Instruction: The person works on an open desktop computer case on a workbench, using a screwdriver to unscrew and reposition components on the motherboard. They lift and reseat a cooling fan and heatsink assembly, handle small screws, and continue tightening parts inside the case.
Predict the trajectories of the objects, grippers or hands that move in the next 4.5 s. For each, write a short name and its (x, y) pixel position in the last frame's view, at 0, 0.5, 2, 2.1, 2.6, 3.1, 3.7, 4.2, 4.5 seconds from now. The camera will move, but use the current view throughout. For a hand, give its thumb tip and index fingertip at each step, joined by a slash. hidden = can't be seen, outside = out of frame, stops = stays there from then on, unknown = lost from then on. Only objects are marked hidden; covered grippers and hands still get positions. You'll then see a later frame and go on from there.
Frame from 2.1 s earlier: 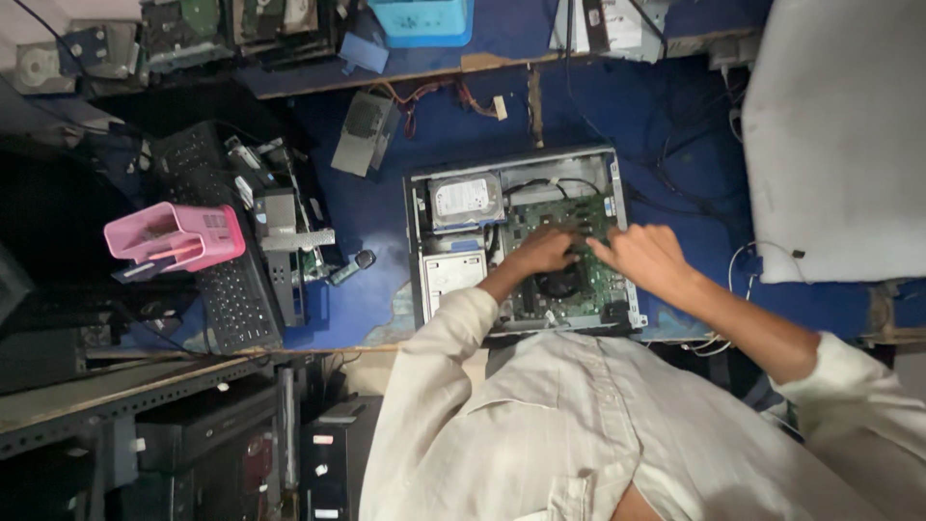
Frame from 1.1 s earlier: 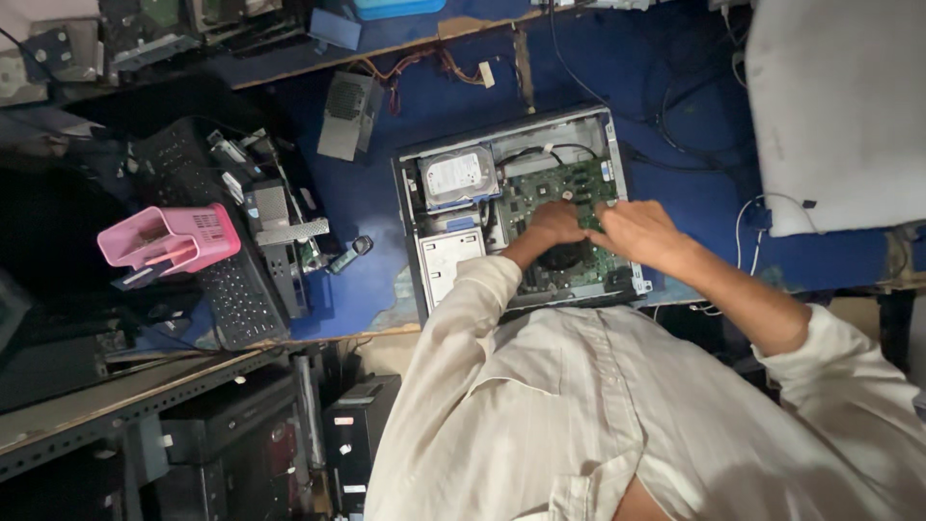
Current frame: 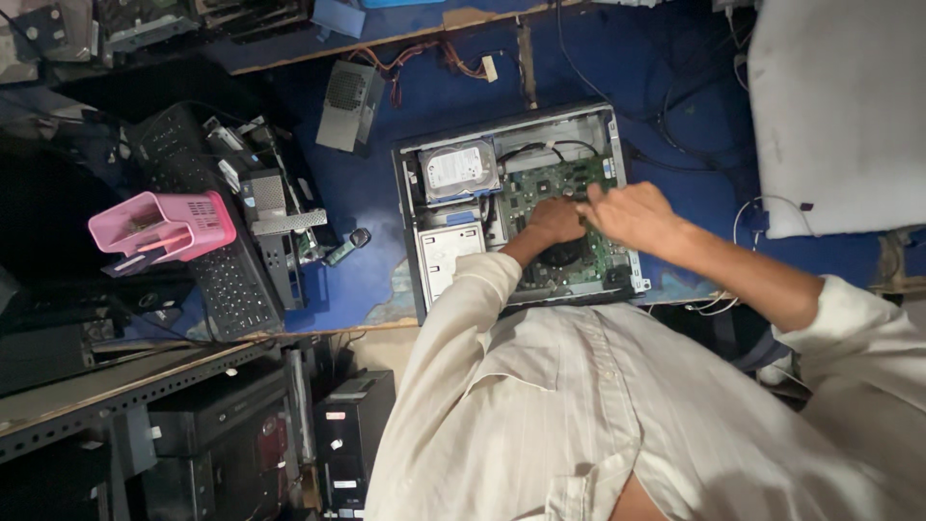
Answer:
green-handled screwdriver: (584, 211) (590, 204) (598, 198) (599, 196) (598, 199) (604, 191) (605, 192) (607, 183) (614, 186)
black CPU fan and heatsink: (560, 246) (563, 242) (573, 236) stops
left hand: (589, 226)/(581, 216) (591, 218)/(579, 213) (596, 215)/(587, 208) (597, 214)/(586, 207) (601, 211)/(590, 207) stops
right hand: (581, 210)/(601, 200) (594, 212)/(602, 200) (619, 205)/(610, 192) (625, 202)/(616, 186) (591, 200)/(612, 189) (627, 195)/(618, 175) (612, 202)/(626, 187) (637, 199)/(618, 185) (632, 193)/(632, 183)

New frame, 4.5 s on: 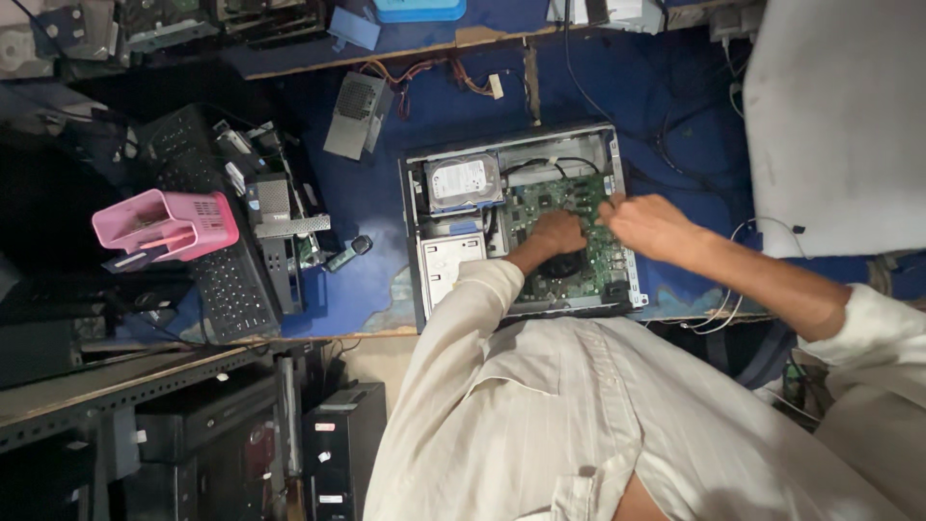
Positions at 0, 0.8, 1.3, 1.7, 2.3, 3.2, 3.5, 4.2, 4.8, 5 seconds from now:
green-handled screwdriver: (596, 219) (594, 215) (594, 218) (588, 221) (625, 242) (690, 279) (687, 282) (654, 274) (602, 228) (595, 222)
black CPU fan and heatsink: (560, 258) (562, 257) (564, 256) (568, 256) (566, 253) (541, 266) (535, 261) (531, 257) (546, 254) (548, 253)
left hand: (587, 237)/(577, 232) (595, 233)/(581, 229) (589, 237)/(580, 231) (591, 236)/(585, 228) (595, 235)/(588, 222) (573, 251)/(560, 245) (527, 258)/(545, 238) (532, 244)/(543, 231) (553, 238)/(559, 228) (554, 238)/(557, 229)
right hand: (613, 226)/(613, 216) (614, 221)/(606, 205) (621, 230)/(609, 220) (608, 232)/(614, 229) (598, 226)/(591, 213) (709, 290)/(715, 291) (705, 296)/(710, 296) (655, 284)/(668, 272) (586, 232)/(600, 216) (579, 229)/(593, 211)

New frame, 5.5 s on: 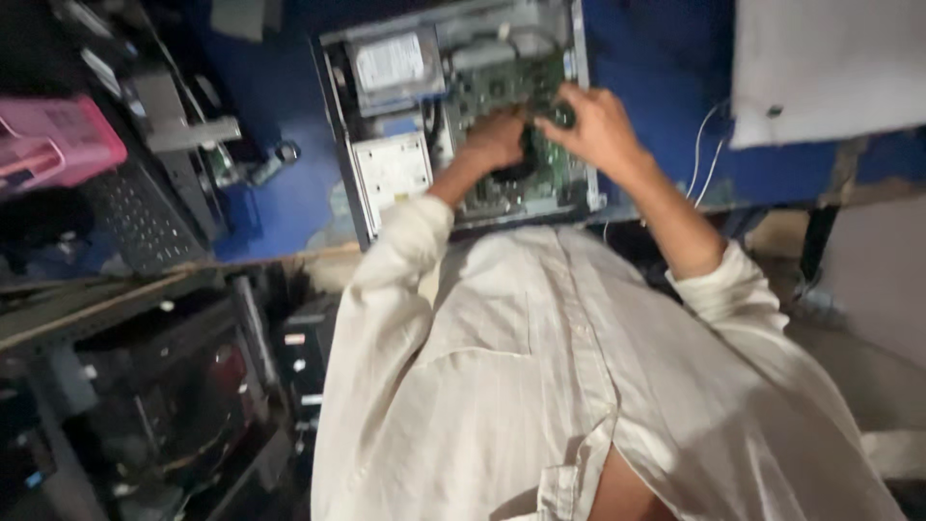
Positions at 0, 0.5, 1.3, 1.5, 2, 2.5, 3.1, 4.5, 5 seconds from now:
green-handled screwdriver: (557, 114) (565, 103) (580, 96) (580, 92) (582, 90) (566, 92) (582, 95) (581, 106) (572, 107)
black CPU fan and heatsink: (514, 155) (519, 137) stops
left hand: (524, 143)/(535, 108) (588, 104)/(588, 87) (602, 100)/(605, 63) (593, 96)/(589, 68) (606, 98)/(609, 71) (596, 96)/(585, 83) (597, 101)/(594, 80) (603, 127)/(588, 96) (595, 109)/(597, 86)
right hand: (542, 125)/(558, 104) (587, 116)/(565, 99) (597, 110)/(595, 87) (581, 113)/(601, 86) (615, 112)/(592, 89) (582, 112)/(580, 85) (584, 108)/(591, 88) (578, 118)/(591, 98) (599, 118)/(583, 97)

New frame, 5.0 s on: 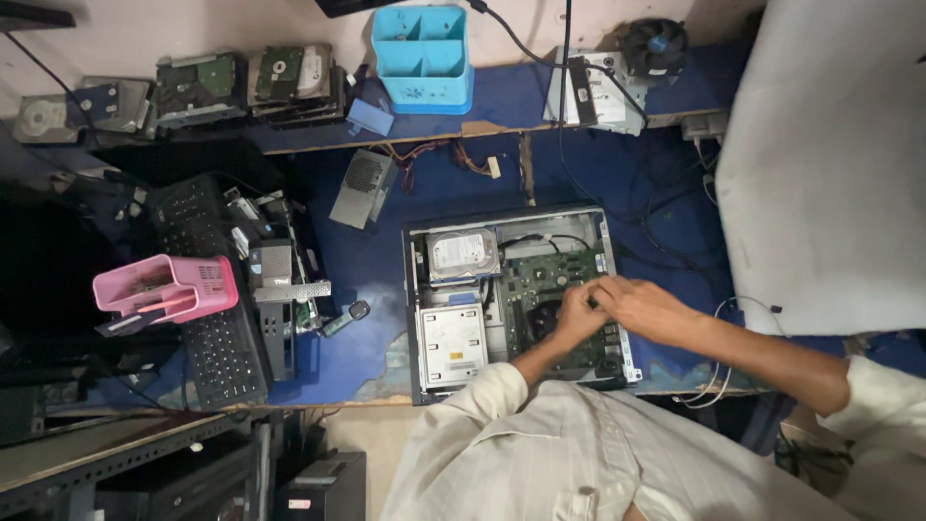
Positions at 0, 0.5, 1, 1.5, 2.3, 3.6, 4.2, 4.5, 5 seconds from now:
left hand: (612, 303)/(613, 286) (604, 286)/(611, 277) (617, 299)/(621, 289) (610, 296)/(600, 281) (611, 294)/(608, 282) (612, 297)/(609, 290) (614, 304)/(609, 295) (605, 299)/(607, 281) (625, 302)/(621, 287)
right hand: (618, 313)/(603, 295) (598, 296)/(606, 286) (621, 307)/(603, 291) (596, 298)/(602, 284) (602, 310)/(599, 298) (610, 310)/(598, 292) (596, 310)/(604, 296) (599, 305)/(610, 292) (603, 306)/(613, 291)

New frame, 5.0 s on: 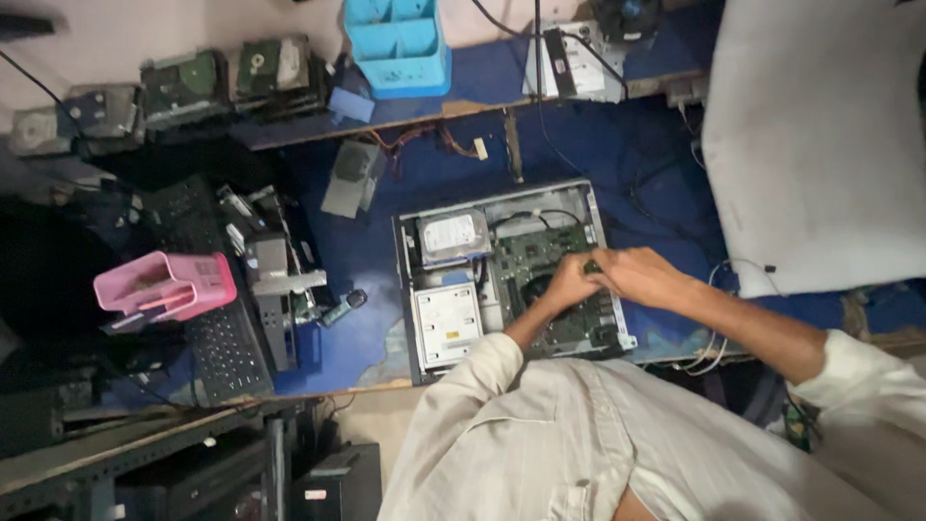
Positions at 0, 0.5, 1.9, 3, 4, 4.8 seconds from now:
green-handled screwdriver: (592, 269) (627, 260) (591, 357) (574, 336) (562, 356) (559, 354)
left hand: (617, 274)/(613, 259) (513, 305)/(513, 294) (553, 304)/(551, 286) (555, 302)/(552, 283) unknown
right hand: (595, 278)/(604, 262) (608, 254)/(619, 247) (599, 343)/(610, 370) (563, 313)/(573, 341) (558, 344)/(569, 370) (558, 338)/(568, 369)

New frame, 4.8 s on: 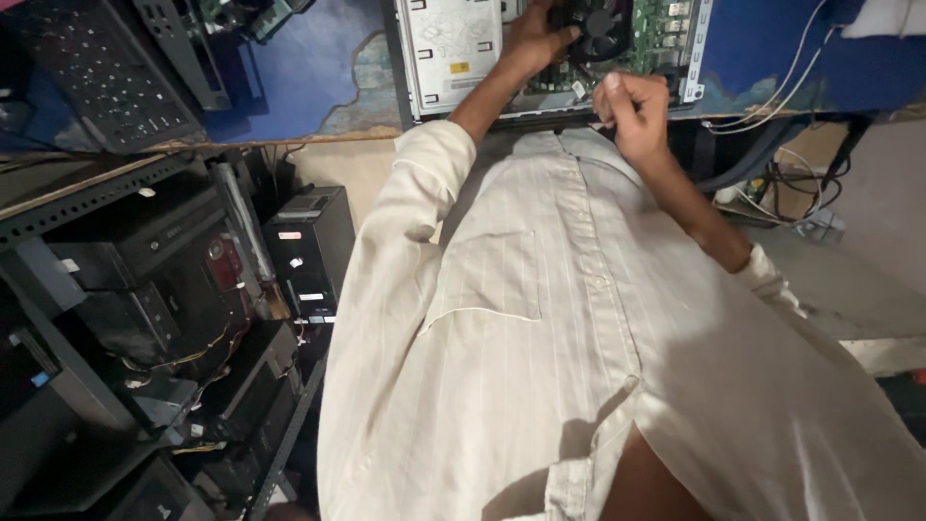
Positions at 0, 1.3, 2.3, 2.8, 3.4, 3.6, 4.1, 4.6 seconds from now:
green-handled screwdriver: (608, 95) (648, 40) (601, 46) (610, 46) (612, 32) (608, 40) hidden hidden
black CPU fan and heatsink: (598, 25) hidden (612, 1) stops
right hand: (615, 73)/(611, 115) (621, 54)/(665, 55) (596, 27)/(652, 29) (616, 64)/(651, 47) (645, 46)/(648, 24) (602, 59)/(643, 36) (627, 64)/(612, 38) (575, 72)/(575, 43)

